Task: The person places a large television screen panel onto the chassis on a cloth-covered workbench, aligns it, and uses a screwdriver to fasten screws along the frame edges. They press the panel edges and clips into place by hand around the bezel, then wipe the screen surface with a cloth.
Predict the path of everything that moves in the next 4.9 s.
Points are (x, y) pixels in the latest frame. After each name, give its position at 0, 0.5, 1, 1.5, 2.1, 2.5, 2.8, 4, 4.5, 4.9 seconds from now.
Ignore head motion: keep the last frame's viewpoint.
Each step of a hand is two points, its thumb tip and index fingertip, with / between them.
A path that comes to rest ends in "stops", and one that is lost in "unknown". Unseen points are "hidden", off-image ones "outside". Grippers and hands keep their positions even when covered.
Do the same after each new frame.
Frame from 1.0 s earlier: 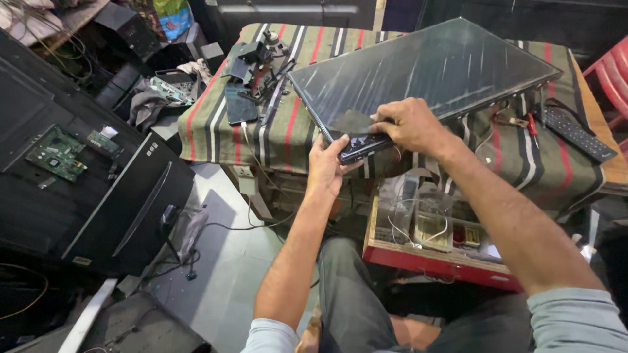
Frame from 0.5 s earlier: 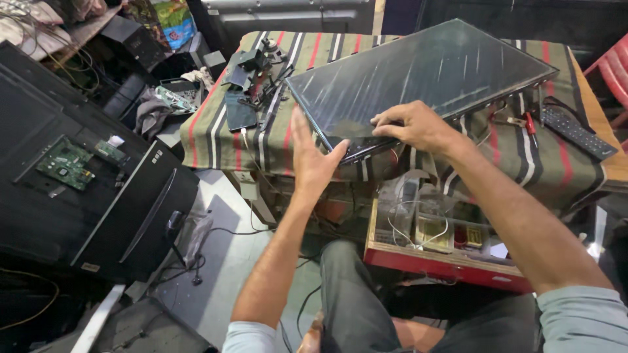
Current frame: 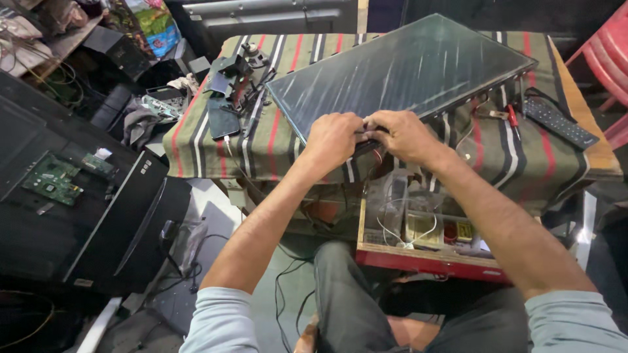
large flat television screen panel: (394, 76) (401, 74) (402, 74) (406, 73) (409, 73) (406, 73) (401, 72) (381, 74) (378, 73) (374, 75)
left hand: (362, 134)/(358, 132) (355, 128)/(358, 127) (356, 126)/(359, 127) (364, 140)/(360, 133) (357, 131)/(354, 125) (357, 126)/(351, 125) (355, 124)/(348, 121) (318, 119)/(310, 119) stops
right hand: (371, 135)/(367, 124) (375, 132)/(368, 124) (375, 132)/(370, 125) (380, 137)/(376, 131) (364, 157)/(362, 137) (364, 155)/(359, 137) (361, 155)/(358, 138) (329, 161)/(320, 142) stops

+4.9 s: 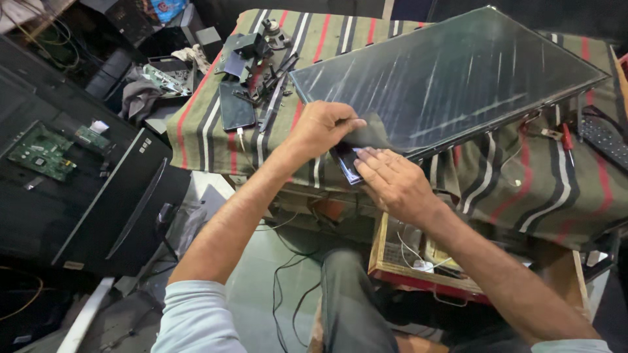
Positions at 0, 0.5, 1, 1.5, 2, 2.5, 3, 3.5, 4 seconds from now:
large flat television screen panel: (440, 85) (439, 84) (438, 85) (434, 85) (432, 85) (427, 86) (426, 86) (422, 86) (424, 91)
left hand: (361, 124)/(351, 123) (341, 132)/(341, 126) (342, 122)/(343, 122) (332, 137)/(333, 128) (336, 126)/(335, 121) (334, 124)/(333, 117) (325, 124)/(329, 114) (326, 122)/(327, 113) (322, 145)/(308, 133)
right hand: (364, 182)/(357, 159) (362, 178)/(343, 151) (360, 177)/(342, 153) (356, 178)/(339, 151) (336, 178)/(335, 149) (334, 178)/(332, 150) (331, 174)/(332, 147) (329, 173)/(331, 149) (336, 191)/(335, 157)

